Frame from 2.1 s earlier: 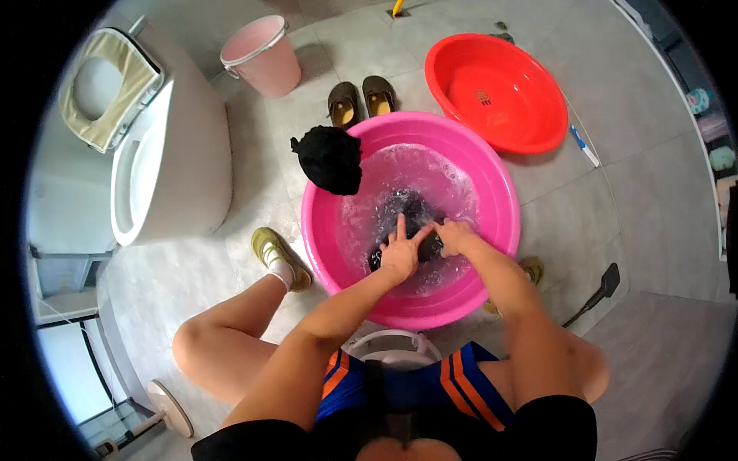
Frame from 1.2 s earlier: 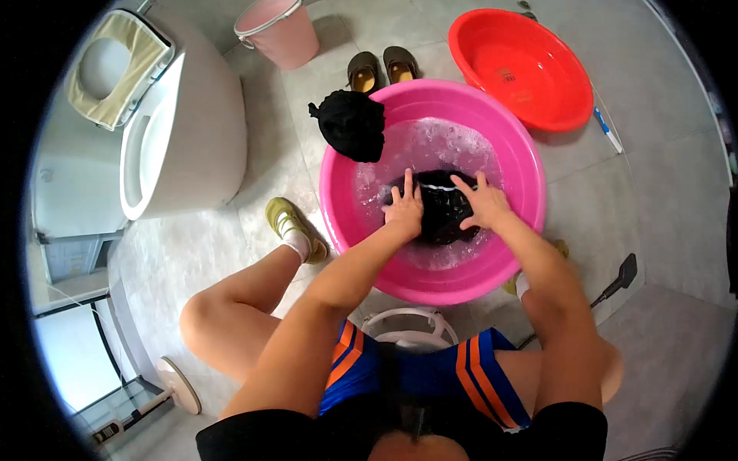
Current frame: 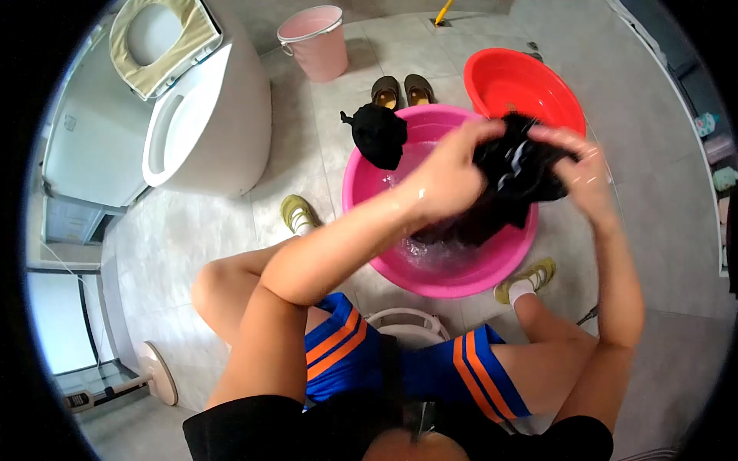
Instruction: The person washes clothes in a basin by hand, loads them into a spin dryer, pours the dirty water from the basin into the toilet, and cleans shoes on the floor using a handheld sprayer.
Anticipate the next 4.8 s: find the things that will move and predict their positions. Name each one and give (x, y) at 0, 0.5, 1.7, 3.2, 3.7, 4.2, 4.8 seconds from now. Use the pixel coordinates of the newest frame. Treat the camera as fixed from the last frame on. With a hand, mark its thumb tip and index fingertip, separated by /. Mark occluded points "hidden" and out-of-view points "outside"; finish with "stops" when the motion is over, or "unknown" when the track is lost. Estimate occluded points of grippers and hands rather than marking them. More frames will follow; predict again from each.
black garment: (507, 179) (494, 166) (451, 196) (486, 153) (512, 112) (482, 134) (463, 150)
black garment with white tag: (378, 135) (378, 135) (378, 135) (382, 149) (452, 190) (470, 195) (414, 220)
left hand: (477, 187)/(514, 137) (463, 164)/(476, 121) (438, 228)/(440, 197) (377, 125)/(374, 131) (428, 141)/(455, 127) (427, 148)/(452, 130) (428, 198)/(454, 169)
right hand: (552, 157)/(534, 134) (537, 162)/(521, 136) (471, 226)/(464, 191) (547, 114)/(528, 105) (579, 70)/(540, 55) (507, 150)/(485, 150) (463, 108)/(458, 117)

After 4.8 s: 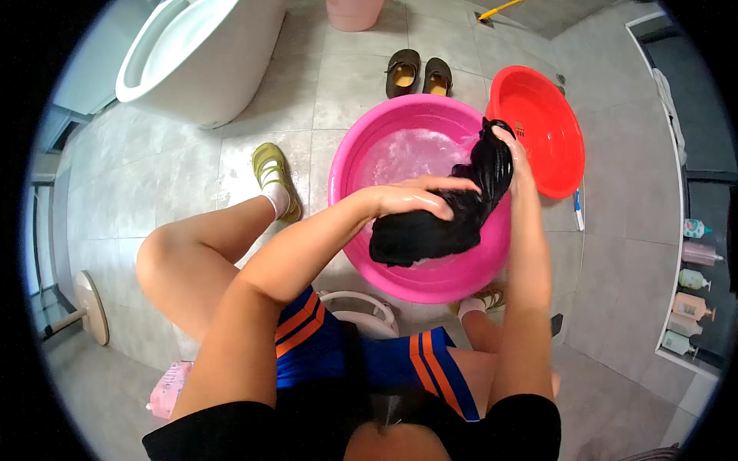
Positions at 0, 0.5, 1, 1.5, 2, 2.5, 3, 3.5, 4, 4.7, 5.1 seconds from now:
black garment: (487, 173) (478, 172) (506, 181) (538, 191) (475, 167) (482, 161) (559, 43) hidden hidden hidden hidden
black garment with white tag: (421, 234) (427, 228) (434, 245) (455, 197) (427, 202) (437, 206) (374, 56) hidden hidden hidden hidden
left hand: (447, 219)/(476, 193) (470, 242)/(474, 208) (441, 223)/(425, 177) (466, 190)/(465, 131) (481, 234)/(501, 222) (472, 216)/(497, 175) outside unknown
right hand: (497, 127)/(485, 130) (499, 135)/(504, 143) (559, 168)/(561, 152) (584, 184)/(557, 151) (476, 133)/(470, 143) (498, 138)/(478, 148) (613, 21)/(595, 20) unknown

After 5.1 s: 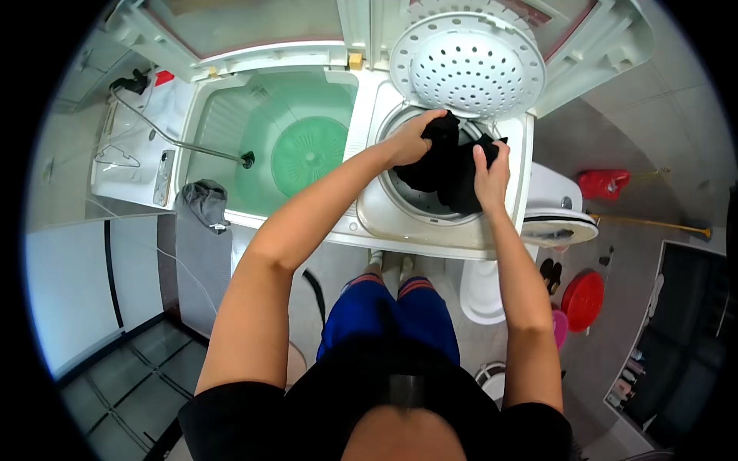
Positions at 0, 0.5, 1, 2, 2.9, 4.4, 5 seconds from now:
white perforated inner lid: (467, 67) (467, 67) (486, 93) (450, 165) (465, 79) (461, 77) (465, 101)
white slotted plastic disc: (461, 7) (461, 7) (461, 7) (480, 47) (362, 131) (419, 185) (439, 174)
pink-framed spin dryer lid: (519, 25) (519, 25) (519, 25) (527, 9) (520, 27) stops
left hand: (434, 146)/(444, 115) (396, 119)/(401, 104) (506, 70)/(500, 44) (448, 13)/outside (302, 136)/(299, 138) (426, 185)/(431, 166) (420, 192)/(414, 180)
right hand: (476, 147)/(493, 143) (485, 144)/(487, 138) (583, 80)/(588, 69) unknown

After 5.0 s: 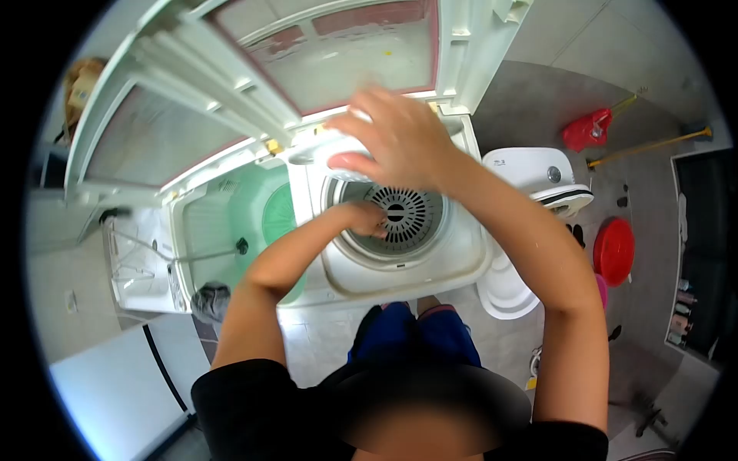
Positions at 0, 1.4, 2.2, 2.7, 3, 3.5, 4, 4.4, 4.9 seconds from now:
white perforated inner lid: (363, 156) (386, 215) stops
pink-framed spin dryer lid: (346, 52) (380, 211) (383, 205) stops
left hand: (382, 239)/(376, 227) (285, 271)/(273, 257) (312, 246)/(297, 239) (311, 247)/(298, 242) (309, 249)/(298, 243) (312, 238)/(307, 232) (400, 281)/(366, 255) (396, 321)/(378, 265) (384, 315)/(377, 271)
right hand: (344, 156)/(338, 127) (422, 313)/(387, 300) (361, 88)/(368, 77) (427, 172)/(423, 128) (548, 340)/(548, 332) (441, 433)/(438, 429) (487, 445)/(486, 443) (505, 418)/(503, 415) (504, 354)/(501, 353)

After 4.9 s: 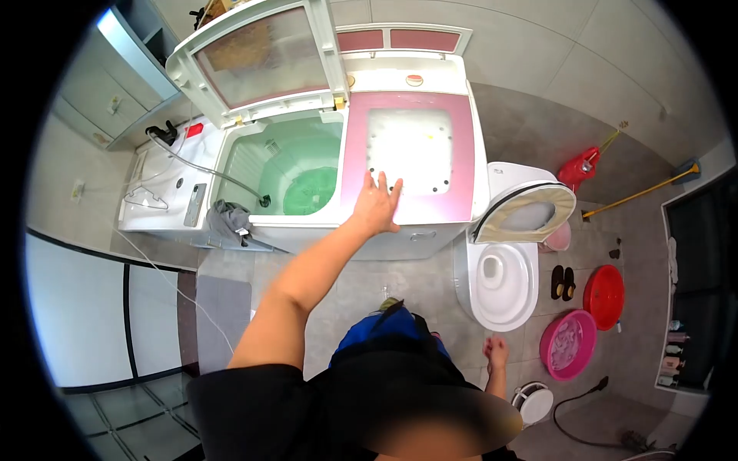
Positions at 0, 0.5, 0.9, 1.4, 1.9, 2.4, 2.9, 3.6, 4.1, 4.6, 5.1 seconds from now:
white perforated inner lid: (409, 152) (409, 152) (409, 152) (409, 152) (409, 152) (409, 152) (395, 134) (411, 91) stops
white slotted plastic disc: hidden hidden hidden hidden hidden hidden (399, 183) (399, 183) (416, 198) (401, 155) (261, 179)
pink-framed spin dryer lid: (408, 156) (408, 156) (408, 156) (408, 156) (408, 156) (425, 107) (431, 56) (447, 55) stops
round timer knob: (414, 80) (414, 80) (414, 80) (415, 77) (402, 71) (363, 39) hidden hidden hidden hidden hidden
left hand: (393, 227)/(399, 179) (394, 227)/(396, 178) (393, 227)/(394, 177) (395, 227)/(393, 177) (386, 209)/(393, 182) (367, 74)/(365, 67) outside (306, 186)/(304, 176) (299, 193)/(300, 188) (324, 177)/(311, 153) (249, 197)/(248, 203)
right hand: (494, 336)/(490, 337) (468, 291)/(467, 287) (430, 115)/(440, 118) (405, 72)/(422, 80) (409, 80)/(416, 71) (486, 168)/(489, 161) (415, 145)/(411, 115) (409, 107)/(401, 95) (398, 208)/(404, 198) (384, 142)/(393, 158) (403, 180)/(408, 183)

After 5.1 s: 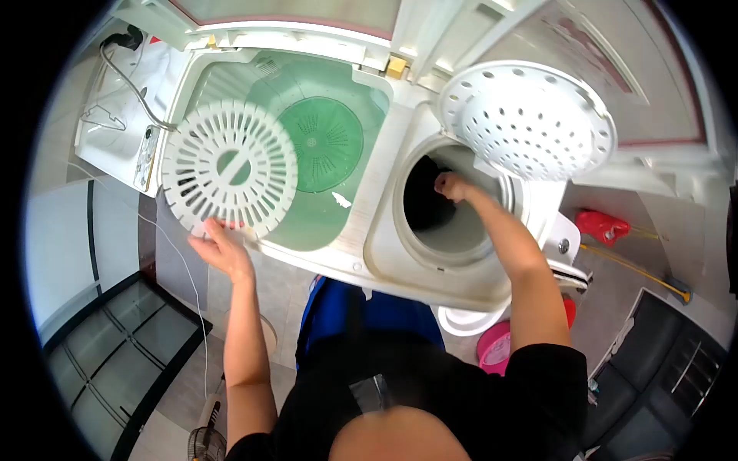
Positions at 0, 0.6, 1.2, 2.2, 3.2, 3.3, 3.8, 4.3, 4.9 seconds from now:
white slotted plastic disc: (231, 169) (259, 171) (262, 175) (266, 170) (452, 223) (452, 207) (426, 190) (413, 203) (389, 230)
left hand: (209, 219)/(209, 222) (247, 204)/(238, 207) (251, 198)/(243, 204) (251, 199)/(243, 203) (334, 247)/(324, 223) (327, 226)/(318, 208) (313, 222)/(305, 223) (312, 225)/(302, 227) (307, 228)/(300, 231)
right hand: (434, 190)/(436, 191) (421, 207)/(415, 199) (467, 226)/(457, 214) (402, 211)/(403, 181) (460, 232)/(459, 220) (449, 211)/(450, 201) (428, 216)/(406, 181) (411, 204)/(406, 186) (575, 116)/(601, 91)

